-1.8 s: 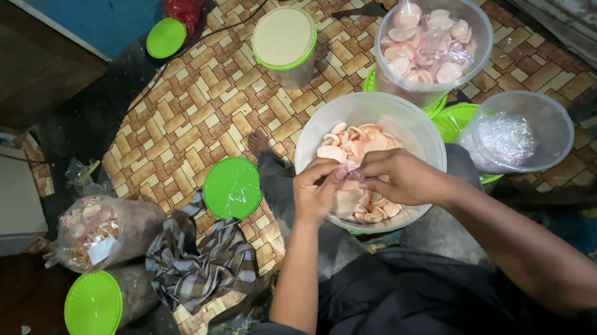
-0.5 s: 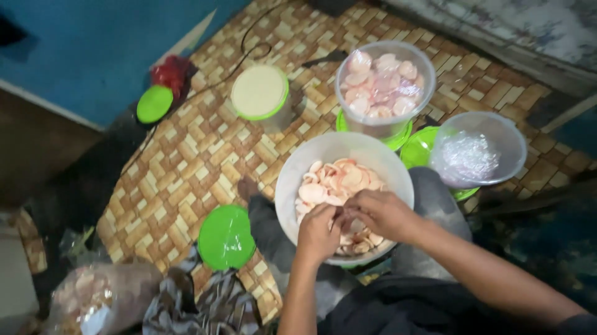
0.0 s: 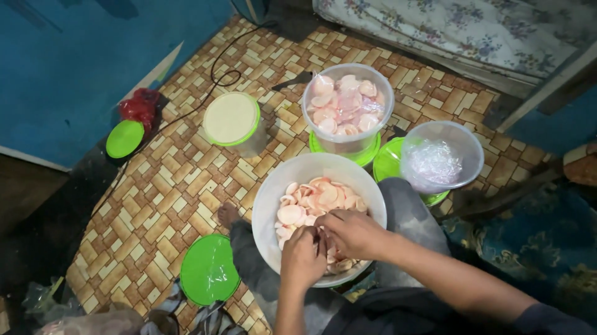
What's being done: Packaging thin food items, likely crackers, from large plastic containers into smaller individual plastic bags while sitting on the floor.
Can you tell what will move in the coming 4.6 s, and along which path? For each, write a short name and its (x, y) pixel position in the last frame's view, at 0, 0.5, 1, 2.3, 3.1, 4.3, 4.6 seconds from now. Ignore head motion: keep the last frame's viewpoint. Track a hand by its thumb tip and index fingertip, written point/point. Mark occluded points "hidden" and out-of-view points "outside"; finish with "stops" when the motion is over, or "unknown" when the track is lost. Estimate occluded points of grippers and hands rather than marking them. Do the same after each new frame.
small clear plastic bag with crackers: (327, 242) (326, 243) (324, 244) (328, 245) (318, 231) (316, 232) (322, 238)
left hand: (321, 239)/(319, 239) (321, 243)/(320, 243) (330, 250)/(319, 240) (321, 239)/(318, 236) (311, 239)/(302, 221) (307, 232)/(297, 222) (320, 237)/(313, 225)
right hand: (329, 234)/(318, 224) (331, 235)/(326, 228) (332, 236)/(327, 225) (333, 235)/(332, 233) (331, 229)/(329, 220) (327, 231)/(324, 216) (328, 234)/(328, 231)

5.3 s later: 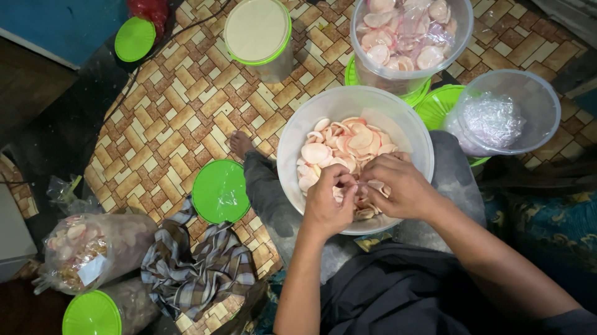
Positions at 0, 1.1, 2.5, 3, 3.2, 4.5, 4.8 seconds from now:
small clear plastic bag with crackers: (360, 190) (354, 183) (424, 18) (405, 18) (406, 24) hidden hidden
left hand: (354, 187)/(348, 172) (334, 180)/(316, 170) (338, 176)/(335, 163) (343, 170)/(341, 168) (345, 172)/(344, 173) (350, 180)/(350, 172) (359, 179)/(356, 165)
right hand: (362, 189)/(361, 183) (376, 176)/(378, 179) (447, 18)/outside outside outside (470, 135)/(481, 126) (523, 99)/(521, 95)

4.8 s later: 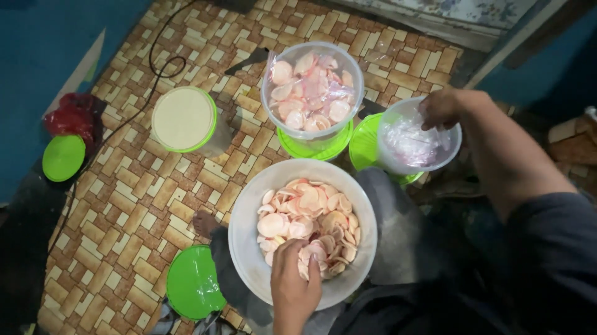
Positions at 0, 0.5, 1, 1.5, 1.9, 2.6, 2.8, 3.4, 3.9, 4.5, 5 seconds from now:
small clear plastic bag: (420, 130) (429, 96) (417, 97) (393, 97) (378, 118) (284, 239) (286, 249) (269, 255) (270, 260) (270, 259) (275, 256)
left hand: (312, 256)/(305, 241) (425, 121)/(407, 107) (397, 104)/(395, 97) (376, 102)/(373, 93) (372, 117)/(366, 108) (282, 240)/(284, 240) (276, 250)/(278, 256) (272, 258)/(252, 247) (268, 256)/(256, 255) (273, 263)/(253, 253) (273, 260)/(256, 250)
right hand: (423, 127)/(421, 122) (435, 108)/(430, 98) (428, 111)/(427, 95) (427, 126)/(417, 102) (395, 121)/(394, 119) (291, 247)/(289, 240) (284, 241)/(288, 232) (283, 233)/(281, 227) (338, 201)/(342, 202) (275, 246)/(274, 234) (274, 249)/(270, 240)

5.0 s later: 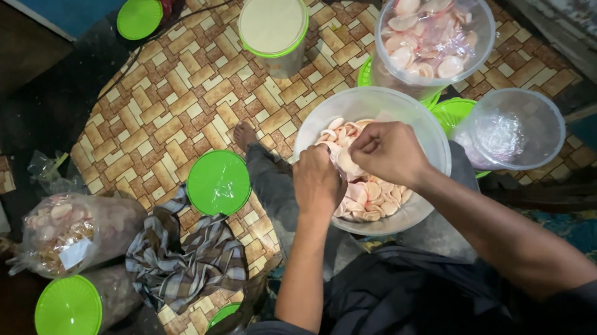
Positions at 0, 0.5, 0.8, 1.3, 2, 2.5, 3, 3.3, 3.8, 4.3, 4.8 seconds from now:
small clear plastic bag: (340, 167) (338, 166) (337, 167) (337, 171) (343, 171) (340, 167) (336, 158) (328, 153) (330, 157) (352, 173) (355, 171)
round pale pink cracker: hidden hidden hidden hidden hidden hidden hidden (315, 165) (318, 166) (334, 176) (340, 174)
round pale pink cracker: hidden hidden hidden hidden hidden hidden hidden hidden hidden (385, 158) (365, 166)
left hand: (334, 172)/(325, 153) (335, 170)/(325, 153) (344, 175)/(328, 154) (340, 177)/(328, 160) (333, 154)/(337, 156) (327, 153)/(333, 156) (316, 149)/(308, 144) (318, 154)/(303, 145) (333, 170)/(322, 144) (357, 189)/(347, 154) (362, 186)/(353, 151)
right hand: (355, 154)/(353, 146) (343, 163)/(342, 151) (346, 171)/(339, 157) (342, 173)/(338, 164) (355, 168)/(350, 160) (342, 174)/(341, 169) (367, 141)/(355, 134) (362, 179)/(351, 178) (384, 160)/(370, 156) (399, 153)/(394, 158) (378, 160)/(376, 165)

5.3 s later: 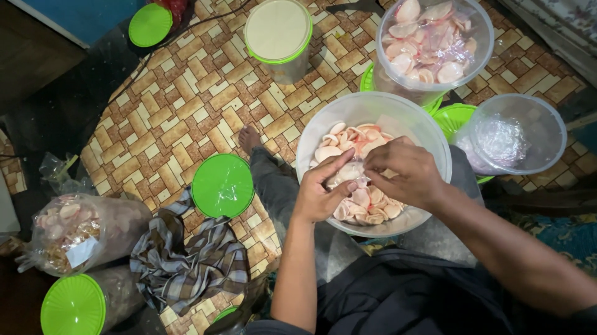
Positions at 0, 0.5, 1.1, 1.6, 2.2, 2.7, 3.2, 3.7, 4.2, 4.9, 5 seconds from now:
small clear plastic bag: (349, 173) (346, 175) (351, 175) (349, 168) (355, 168) (360, 172) (363, 172) (363, 180) (364, 183) (371, 176) (370, 180)
left hand: (357, 184)/(351, 150) (363, 194)/(349, 143) (362, 177)/(362, 155) (347, 173)/(338, 139) (364, 177)/(349, 148) (350, 162)/(349, 159) (358, 166)/(354, 164) (356, 170)/(356, 170) (359, 173)/(359, 174) stops
right hand: (363, 168)/(366, 170) (358, 180)/(352, 172) (367, 170)/(365, 167) (362, 170)/(357, 161) (375, 163)/(375, 160) (374, 162)/(375, 142) (374, 164)/(378, 147) (373, 166)/(380, 157) (373, 168)/(386, 163) (384, 179)/(382, 152) (379, 173)/(378, 169)

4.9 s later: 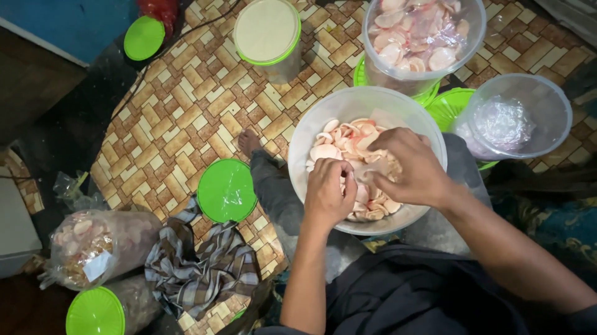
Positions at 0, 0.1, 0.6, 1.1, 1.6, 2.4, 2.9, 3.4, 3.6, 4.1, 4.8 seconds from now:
small clear plastic bag: (362, 175) (362, 179) (361, 180) (363, 166) (448, 27) hidden hidden hidden hidden hidden hidden
empty clear plastic bag: hidden hidden hidden hidden hidden (517, 112) (593, 66) (572, 54) (560, 55) (490, 82) (463, 152)
left hand: (349, 176)/(349, 173) (353, 176)/(352, 173) (353, 175)/(351, 175) (348, 174)/(347, 175) (431, 14)/(429, 12) (496, 103)/(496, 113) (550, 69)/(561, 67) (545, 41)/(543, 48) (517, 38)/(514, 47) (464, 73)/(464, 78) (487, 170)/(474, 151)
right hand: (375, 176)/(370, 149) (370, 171)/(369, 167) (365, 171)/(364, 174) (412, 149)/(417, 147) (519, 144)/(506, 147) (518, 169)/(496, 159) (596, 64)/outside (592, 73)/outside outside (553, 83)/(563, 72) (456, 145)/(456, 149)

